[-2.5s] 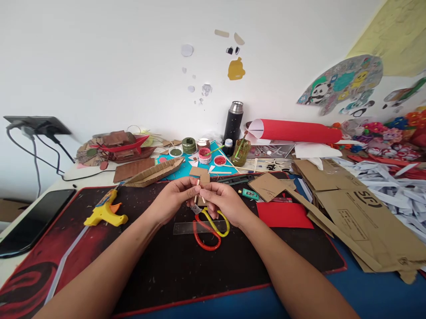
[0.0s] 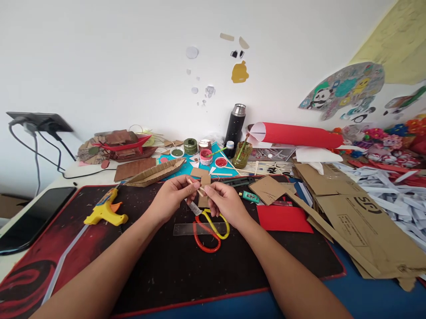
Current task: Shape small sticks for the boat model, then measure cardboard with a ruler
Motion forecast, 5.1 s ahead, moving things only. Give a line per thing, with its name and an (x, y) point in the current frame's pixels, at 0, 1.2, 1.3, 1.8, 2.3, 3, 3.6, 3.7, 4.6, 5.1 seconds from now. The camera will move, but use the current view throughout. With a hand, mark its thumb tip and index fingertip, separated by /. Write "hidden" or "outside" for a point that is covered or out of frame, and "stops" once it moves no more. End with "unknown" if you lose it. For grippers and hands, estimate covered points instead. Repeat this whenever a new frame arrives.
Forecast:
small wooden stick: (200, 191) (201, 190) (201, 190) (200, 192) (217, 176) (209, 186) (207, 189) (207, 189) (202, 192) (203, 191)
small wooden stick: (194, 183) hidden hidden hidden (165, 158) (194, 191) stops
cardboard boat hull: (156, 172) (156, 172) (156, 172) (156, 172) (156, 172) (156, 172) (156, 172) (156, 172) (163, 170) (165, 171)
left hand: (205, 184)/(197, 190) (203, 187)/(195, 198) (203, 188)/(198, 198) (200, 190)/(198, 198) (165, 158)/(163, 167) (192, 188)/(194, 191) (192, 189)/(194, 190) (191, 190)/(193, 190) (165, 175)/(169, 175) (189, 185)/(187, 187)
right hand: (202, 186)/(205, 195) (202, 188)/(205, 199) (203, 188)/(207, 200) (201, 191)/(203, 202) (220, 174)/(217, 183) (209, 183)/(208, 191) (205, 187)/(204, 195) (205, 188)/(204, 195) stops

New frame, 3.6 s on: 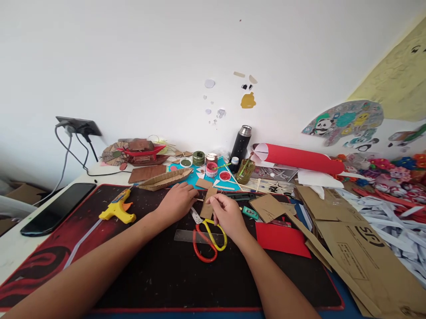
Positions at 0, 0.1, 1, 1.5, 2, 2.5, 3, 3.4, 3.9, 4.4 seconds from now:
small wooden stick: (210, 199) (209, 199) (205, 202) (206, 201) (206, 201) (210, 194) (210, 199) (211, 197) (210, 198) (204, 190)
cardboard boat hull: (166, 180) (166, 180) (173, 178) stops
left hand: (195, 198)/(197, 200) (195, 198)/(196, 199) (173, 183)/(176, 183) (193, 194)/(192, 196) (199, 188)/(197, 190) (211, 198)/(205, 199) (212, 203)/(208, 202) (211, 202)/(208, 202) (211, 203)/(208, 205) (205, 193)/(202, 197)
right hand: (208, 197)/(207, 205) (208, 198)/(206, 205) (206, 202)/(202, 208) (208, 200)/(203, 206) (208, 199)/(203, 205) (213, 191)/(211, 197) (214, 192)/(213, 197) (216, 190)/(215, 197) (215, 191)/(213, 196) (231, 186)/(226, 191)

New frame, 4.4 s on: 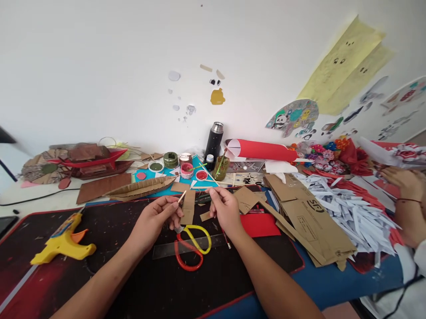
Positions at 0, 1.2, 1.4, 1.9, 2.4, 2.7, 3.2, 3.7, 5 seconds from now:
green paintbrush: (222, 159) (219, 146) (209, 143) (195, 143) (193, 146) (189, 146) (192, 145) (195, 144) (202, 144)
left hand: (183, 202)/(180, 205) (180, 200)/(180, 206) (180, 200)/(180, 207) (179, 199)/(181, 207) (181, 198)/(183, 208) (182, 199)/(183, 208) (182, 199)/(184, 209) (184, 200)/(185, 211) (185, 202)/(186, 212)
right hand: (210, 188)/(205, 193) (225, 148)/(219, 147) (216, 132)/(212, 140) (198, 130)/(196, 140) (192, 133)/(193, 145) (186, 142)/(189, 151) (189, 137)/(191, 147) (195, 134)/(194, 145) (204, 136)/(202, 145)

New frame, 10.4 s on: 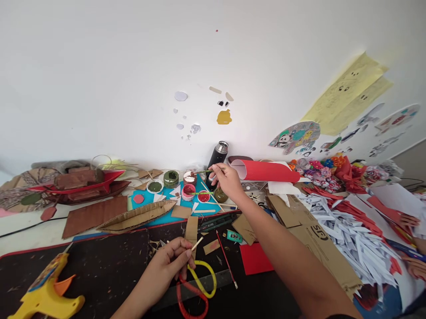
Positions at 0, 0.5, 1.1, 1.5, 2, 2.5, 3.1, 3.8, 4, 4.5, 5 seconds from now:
small wooden stick: (197, 244) (197, 244) (197, 244) (197, 244) (180, 228) (171, 224) (176, 223) stops
green paintbrush: (208, 171) (208, 173) (208, 173) (206, 175) (214, 175) (216, 214) (213, 219) stops
left hand: (195, 247)/(192, 254) (195, 247)/(192, 255) (196, 247)/(193, 254) (197, 247)/(193, 254) (181, 234)/(179, 236) (177, 232)/(172, 229) (180, 232)/(174, 230) (181, 232)/(176, 232) stops
right hand: (212, 165)/(209, 171) (211, 168)/(210, 172) (212, 169)/(210, 173) (211, 171)/(208, 175) (229, 170)/(220, 176) (234, 205)/(225, 211) (233, 211)/(221, 217) stops

